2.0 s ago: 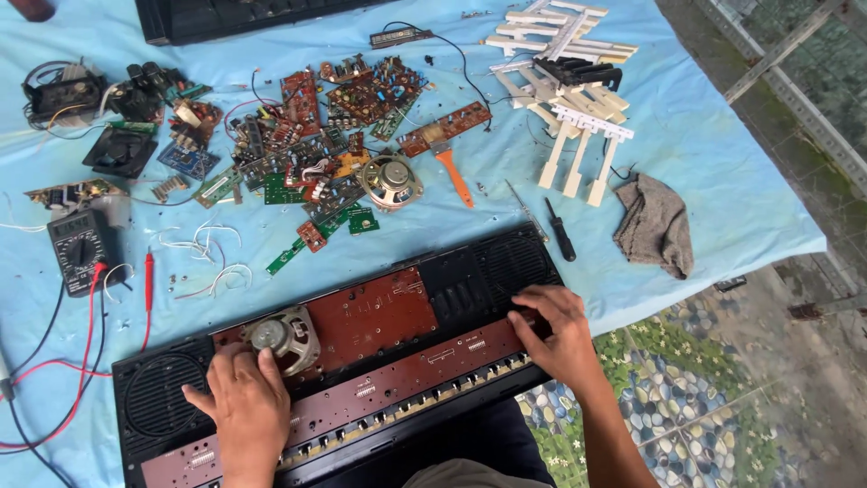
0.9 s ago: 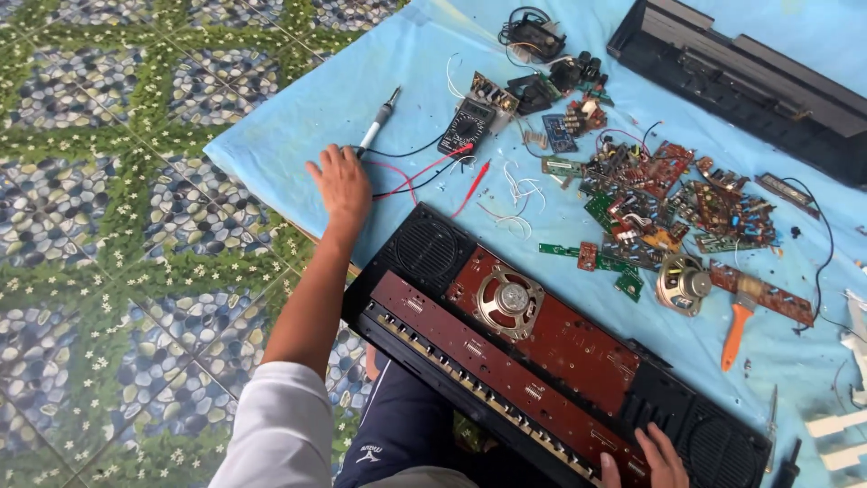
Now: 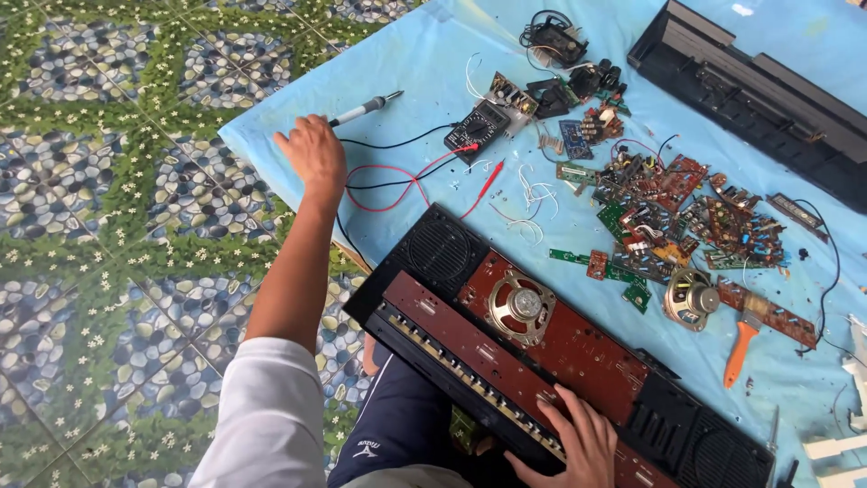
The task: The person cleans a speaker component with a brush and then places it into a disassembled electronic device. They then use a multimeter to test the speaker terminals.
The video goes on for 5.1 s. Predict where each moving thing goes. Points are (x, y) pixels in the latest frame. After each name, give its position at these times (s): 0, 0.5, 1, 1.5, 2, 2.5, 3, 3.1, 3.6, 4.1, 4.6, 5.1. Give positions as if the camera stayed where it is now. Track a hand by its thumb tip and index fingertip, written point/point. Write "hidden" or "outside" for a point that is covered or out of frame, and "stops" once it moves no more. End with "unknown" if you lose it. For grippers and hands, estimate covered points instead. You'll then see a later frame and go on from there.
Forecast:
grey and white soldering iron: (362, 110) (290, 156) (291, 149) (307, 125) (302, 134) stops
red multimeter probe: (490, 179) (490, 179) (490, 179) (490, 179) (490, 179) (490, 179) (490, 179) (490, 179) (483, 177) (489, 184) (520, 215) (540, 245)
black multimeter probe: hidden hidden hidden hidden hidden hidden hidden hidden (435, 93) (447, 121) (481, 161) (487, 210)
left hand: (320, 123)/(319, 129) (240, 185)/(256, 198) (253, 185)/(263, 196) (323, 166)/(315, 155) (398, 150)/(381, 120) (431, 126)/(435, 121) (437, 132)/(439, 129) (432, 127)/(434, 125) (380, 121)/(381, 116) (398, 142)/(395, 136) (415, 167)/(414, 162) (425, 197)/(428, 194)
right hand: (509, 447)/(537, 394) (547, 444)/(576, 413) (558, 447)/(589, 416) (554, 446)/(587, 399) (540, 371)/(547, 339) (493, 300)/(492, 278) (482, 219)/(480, 206) (484, 210)/(480, 197) (482, 187)/(472, 183) (485, 191)/(478, 189) (512, 187)/(505, 175) (524, 241)/(516, 228)

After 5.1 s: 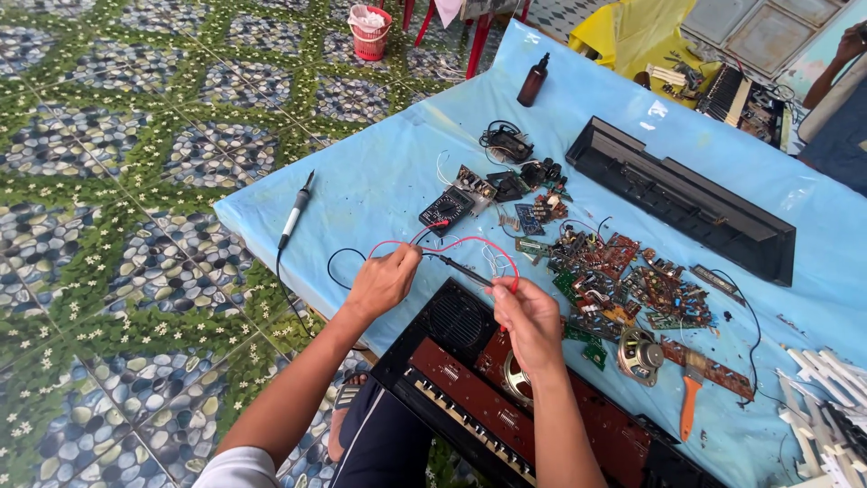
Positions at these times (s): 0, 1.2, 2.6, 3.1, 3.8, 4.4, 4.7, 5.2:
red multimeter probe: (511, 298) (538, 373) (514, 391) (550, 383) (563, 359) (590, 375) (582, 401) (593, 383)
black multimeter probe: (465, 270) (486, 361) (473, 388) (445, 382) (473, 339) (491, 345) (492, 365) (501, 362)
left hand: (412, 258)/(414, 256) (459, 365)/(461, 348) (461, 386)/(439, 401) (467, 356)/(468, 384) (489, 320)/(495, 339) (511, 330)/(512, 356) (512, 344)/(508, 366) (521, 342)/(515, 369)
right hand: (498, 294)/(490, 283) (523, 367)/(519, 373) (500, 391)/(495, 397) (539, 391)/(523, 386) (574, 351)/(567, 355) (613, 374)/(598, 375) (600, 410)/(589, 405) (590, 382)/(581, 371)

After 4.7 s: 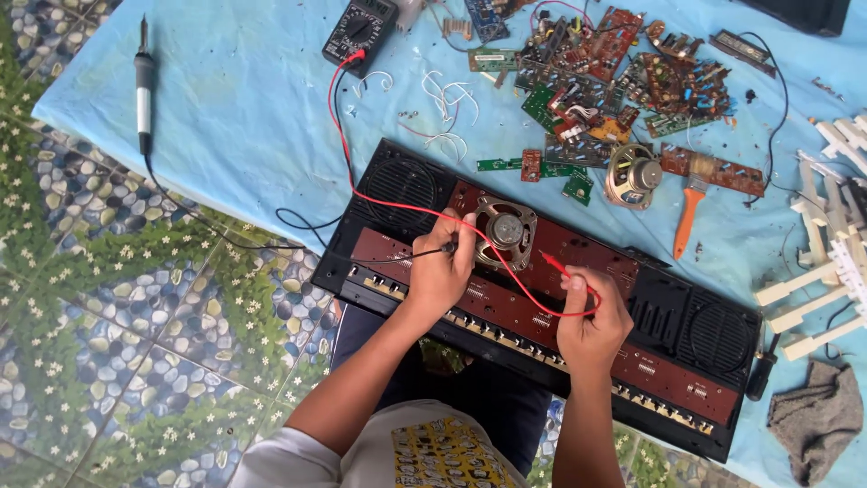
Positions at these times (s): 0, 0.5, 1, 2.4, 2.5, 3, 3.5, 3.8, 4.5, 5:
red multimeter probe: (559, 267) (571, 246) (518, 217) (562, 265) (556, 265) (546, 271) (536, 282) stops
black multimeter probe: (450, 247) (457, 244) (454, 251) (462, 253) (463, 255) (461, 254) (478, 261) (475, 257) (464, 254) (466, 252)
left hand: (470, 217)/(470, 243) (478, 216)/(477, 248) (469, 224)/(466, 251) (498, 228)/(473, 258) (502, 231)/(469, 260) (502, 234)/(478, 257) (503, 237)/(483, 260) (497, 235)/(477, 254) (494, 231)/(471, 250) (496, 232)/(472, 249)
right hand: (581, 275)/(567, 271) (567, 246)/(556, 235) (495, 247)/(506, 210) (568, 267)/(564, 256) (564, 270)/(557, 259) (565, 275)/(557, 270) (537, 276)/(532, 276) stops

